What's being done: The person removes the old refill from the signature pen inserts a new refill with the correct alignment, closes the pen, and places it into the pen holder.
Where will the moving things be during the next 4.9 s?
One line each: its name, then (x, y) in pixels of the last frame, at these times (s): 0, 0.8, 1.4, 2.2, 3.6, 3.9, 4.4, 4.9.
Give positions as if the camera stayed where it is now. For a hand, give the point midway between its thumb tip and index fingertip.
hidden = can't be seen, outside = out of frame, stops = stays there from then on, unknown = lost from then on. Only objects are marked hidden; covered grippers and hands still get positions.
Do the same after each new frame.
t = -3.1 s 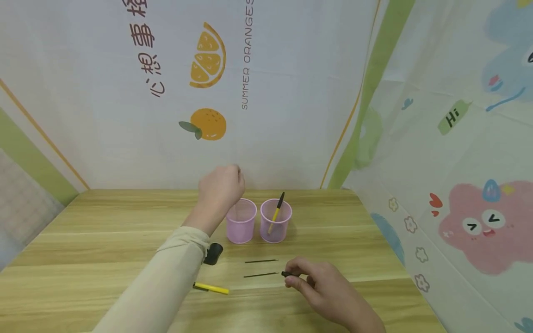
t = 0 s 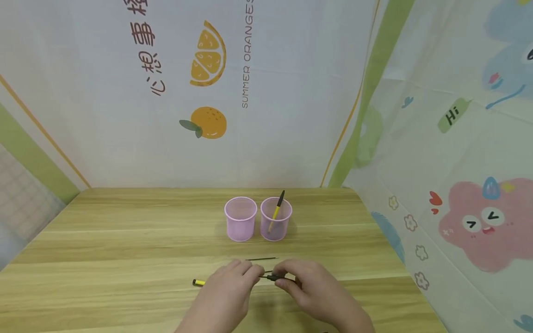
yellow pen barrel: (202, 283) (202, 283) (202, 283) (202, 283) (221, 287) (223, 280) (228, 255) (233, 261)
left hand: (250, 282) (255, 283) (256, 284) (256, 279) (212, 290) (214, 286) (223, 262) (228, 264)

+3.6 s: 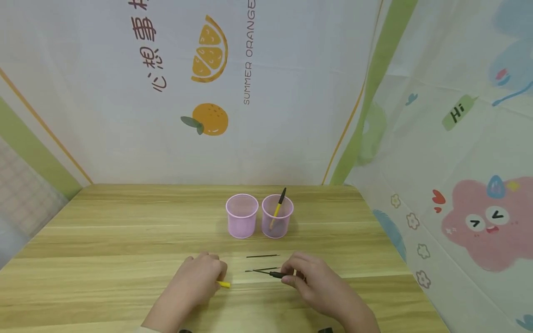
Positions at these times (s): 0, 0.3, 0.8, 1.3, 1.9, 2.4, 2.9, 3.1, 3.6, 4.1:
yellow pen barrel: (222, 284) (224, 277) (229, 252) (234, 258) (235, 264) (244, 269) (252, 271) (252, 271) (253, 272) (257, 274)
left hand: (213, 287) (215, 282) (224, 260) (229, 261) (233, 264) (240, 272) (246, 272) (247, 273) (248, 273) (251, 276)

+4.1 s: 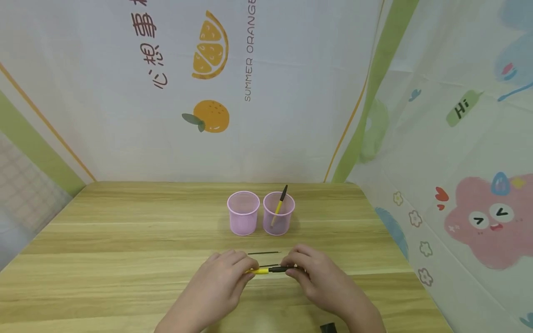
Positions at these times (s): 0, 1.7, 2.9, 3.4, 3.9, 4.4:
black pen grip section: (281, 269) hidden (276, 261) stops
yellow pen barrel: (257, 271) (254, 267) (255, 264) (252, 260) stops
left hand: (252, 273) (248, 269) (248, 265) stops

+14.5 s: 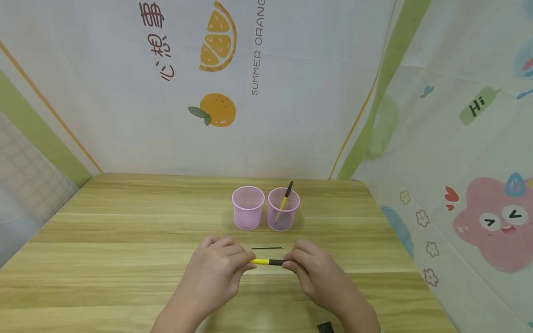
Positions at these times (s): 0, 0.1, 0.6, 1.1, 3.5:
black pen grip section: (279, 263) (279, 263) (280, 260) (280, 259) (298, 185)
yellow pen barrel: (259, 262) (260, 262) (261, 259) (261, 258) (289, 204)
left hand: (251, 263) (252, 263) (253, 260) (252, 260) (235, 251)
right hand: (280, 268) (280, 268) (282, 266) (281, 266) (295, 182)

